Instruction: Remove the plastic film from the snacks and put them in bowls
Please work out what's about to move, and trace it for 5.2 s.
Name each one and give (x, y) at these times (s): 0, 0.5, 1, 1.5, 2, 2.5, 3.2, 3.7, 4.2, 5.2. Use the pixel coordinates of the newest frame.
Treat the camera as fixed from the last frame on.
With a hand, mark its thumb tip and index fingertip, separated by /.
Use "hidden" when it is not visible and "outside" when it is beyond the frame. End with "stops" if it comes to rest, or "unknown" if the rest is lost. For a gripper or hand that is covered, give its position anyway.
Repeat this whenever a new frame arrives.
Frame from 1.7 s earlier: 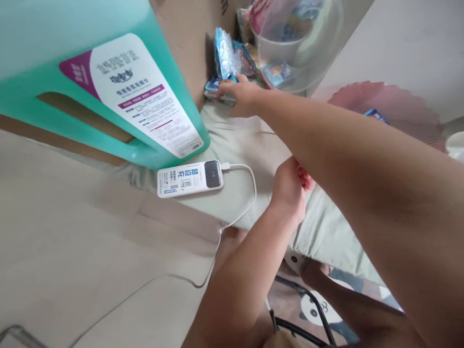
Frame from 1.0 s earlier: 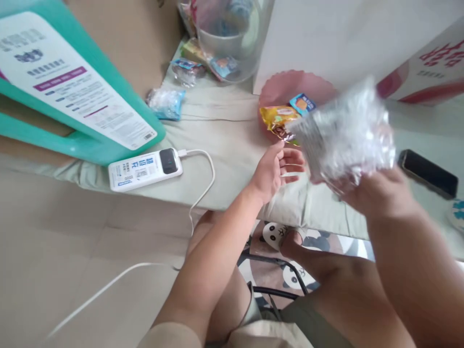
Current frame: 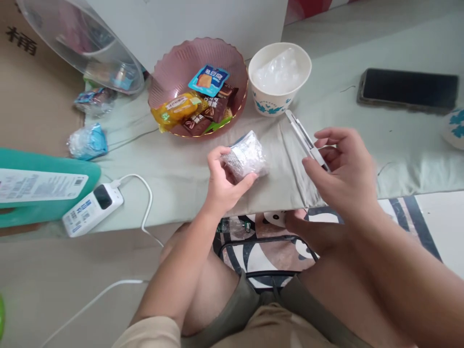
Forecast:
white and blue snack packets: (245, 159) (246, 156) (228, 152) (208, 148) (256, 164) (258, 168) (242, 171) (244, 174) (252, 172) (252, 176)
clear plastic film: (245, 159) (242, 157) (224, 153) (202, 150) (254, 163) (259, 166) (236, 172) (251, 174) (257, 171) (225, 160)
white utility knife: (307, 142) (260, 152) (245, 167) (265, 167) (306, 142) (310, 142) stops
left hand: (256, 178)/(229, 152) (246, 170)/(229, 151) (232, 169)/(206, 149) (204, 165)/(179, 153) (262, 184)/(241, 167) (251, 171)/(248, 170) (203, 157)/(199, 166) (182, 160)/(182, 161) (232, 190)/(232, 199) (179, 160)/(199, 176)
right hand: (304, 161)/(304, 141) (285, 166)/(271, 154) (276, 176)/(253, 171) (288, 174)/(274, 168) (289, 160)/(284, 143) (265, 178)/(258, 152) (277, 176)/(259, 170) (319, 153)/(305, 152) (306, 141)/(296, 133) (272, 190)/(243, 171)

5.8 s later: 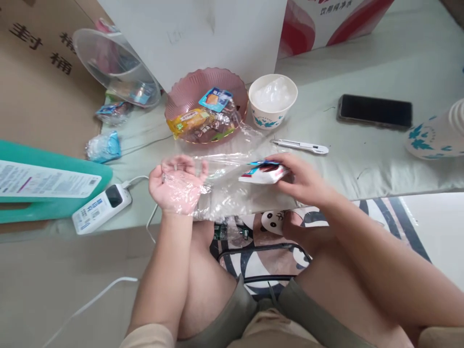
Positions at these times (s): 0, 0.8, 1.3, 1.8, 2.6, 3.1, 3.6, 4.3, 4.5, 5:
white and blue snack packets: (262, 173) (223, 100) stops
clear plastic film: (218, 174) (221, 197) (233, 200) (263, 170) (254, 170) (256, 170) (254, 166) (261, 179) (262, 180) (253, 184)
left hand: (163, 161)/(169, 177) (188, 164)/(187, 174) (199, 166)/(201, 181) (236, 165)/(229, 165) (215, 172)/(211, 167) (213, 169)/(207, 170) (198, 165)/(192, 161) (217, 197)/(215, 197) (221, 197)/(222, 200) (217, 178)/(231, 171)
right hand: (272, 181)/(262, 162) (244, 127)/(241, 101) (250, 168)/(252, 168) (294, 144)/(297, 150) (286, 158)/(286, 159) (303, 145)/(296, 154) (301, 154)/(304, 171) (310, 155)/(304, 152) (316, 163)/(309, 168) (288, 166)/(269, 153)

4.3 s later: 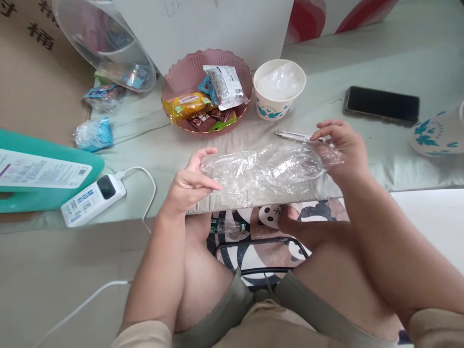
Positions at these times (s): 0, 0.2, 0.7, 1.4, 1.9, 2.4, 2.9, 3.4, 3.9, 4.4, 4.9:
clear plastic film: (265, 171) (265, 173) (258, 175) (256, 176) (256, 170) (255, 177) (264, 227) (256, 188) (260, 161) (264, 167) (259, 163)
left hand: (219, 189)/(216, 189) (222, 190)/(222, 193) (220, 168)/(235, 161) (229, 173)/(230, 158) (221, 162)/(211, 160) (214, 160)/(216, 166) (247, 185)/(256, 183) (235, 176)/(242, 166) (245, 168)/(247, 179) (243, 169)/(242, 159) (253, 191)/(258, 172)
right hand: (315, 148)/(309, 146) (320, 157)/(313, 162) (293, 159)/(273, 145) (268, 184)/(260, 162) (251, 201)/(238, 180) (267, 185)/(259, 187) (265, 226)/(267, 234) (274, 191)/(269, 199) (281, 160)/(279, 170) (290, 157)/(299, 134) (272, 178)/(263, 176)

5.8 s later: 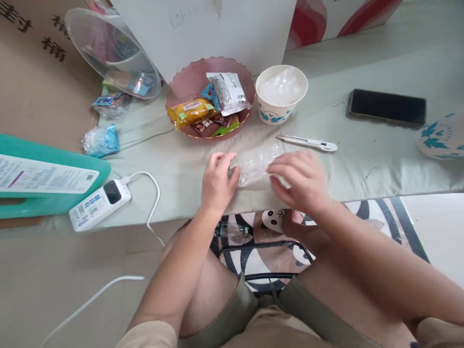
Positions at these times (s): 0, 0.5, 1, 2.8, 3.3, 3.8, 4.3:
clear plastic film: (256, 165) (274, 156) (258, 183) hidden hidden hidden hidden
light blue snack packet: (102, 140) (102, 140) (102, 140) (102, 140) (102, 140) (101, 151) (235, 150)
clear plastic film: (99, 140) (99, 140) (99, 140) (99, 140) (99, 140) (101, 151) (234, 150)
left hand: (235, 167)/(236, 156) (232, 173)/(248, 161) (257, 180)/(255, 179) (253, 172)/(250, 163) (174, 154)/(181, 161) unknown
right hand: (272, 174)/(265, 170) (269, 168)/(265, 168) (254, 186)/(255, 181) (266, 101)/(271, 100) unknown

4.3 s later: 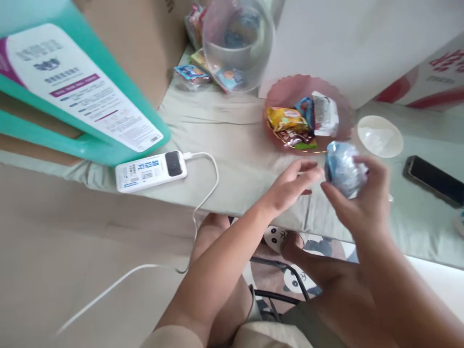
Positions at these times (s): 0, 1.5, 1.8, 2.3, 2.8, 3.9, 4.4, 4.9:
white utility knife: hidden (369, 197) (372, 193) (380, 184) (391, 189) stops
light blue snack packet: (344, 169) (325, 175) (322, 172) (326, 189) (329, 191) (327, 187) (339, 190) (339, 190)
clear plastic film: (344, 169) (324, 175) (320, 172) (328, 189) (314, 179) (324, 184) (335, 190) (335, 190)
left hand: (321, 169)/(316, 169) (332, 183)/(313, 154) (331, 181)/(309, 153) (325, 198)/(324, 185) (312, 164)/(300, 172) (300, 175)/(301, 160) (318, 198)/(325, 205) (315, 200)/(313, 195)
right hand: (319, 179)/(341, 154) (364, 204)/(354, 196) (373, 201)/(365, 193) (377, 189)/(373, 182) (335, 207)/(333, 182) (355, 194)/(354, 175) (380, 217)/(366, 219) (349, 209)/(342, 193)

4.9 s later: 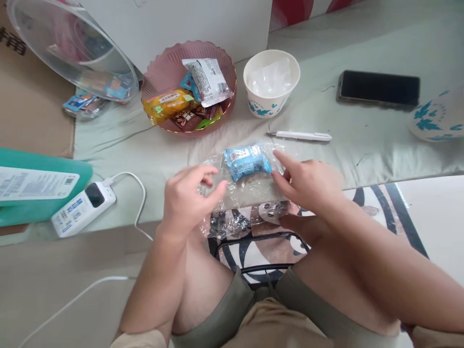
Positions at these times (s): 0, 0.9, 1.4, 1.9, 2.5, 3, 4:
light blue snack packet: (247, 161) (244, 162) (256, 158) (298, 136) (186, 109) (189, 106) (189, 106)
clear plastic film: (239, 191) (233, 191) (236, 185) (249, 181) (243, 181) (246, 180) (251, 171)
left hand: (224, 182)/(222, 177) (214, 157)/(212, 160) (208, 155)/(201, 157) (206, 155)/(204, 160) (210, 155)/(210, 162) (211, 155)/(211, 162) (200, 153)/(192, 149)
right hand: (275, 173)/(274, 157) (243, 179)/(240, 149) (253, 175)/(251, 144) (282, 153)/(287, 117) (200, 116)/(192, 104) (207, 115)/(209, 118) (310, 124)/(302, 133)

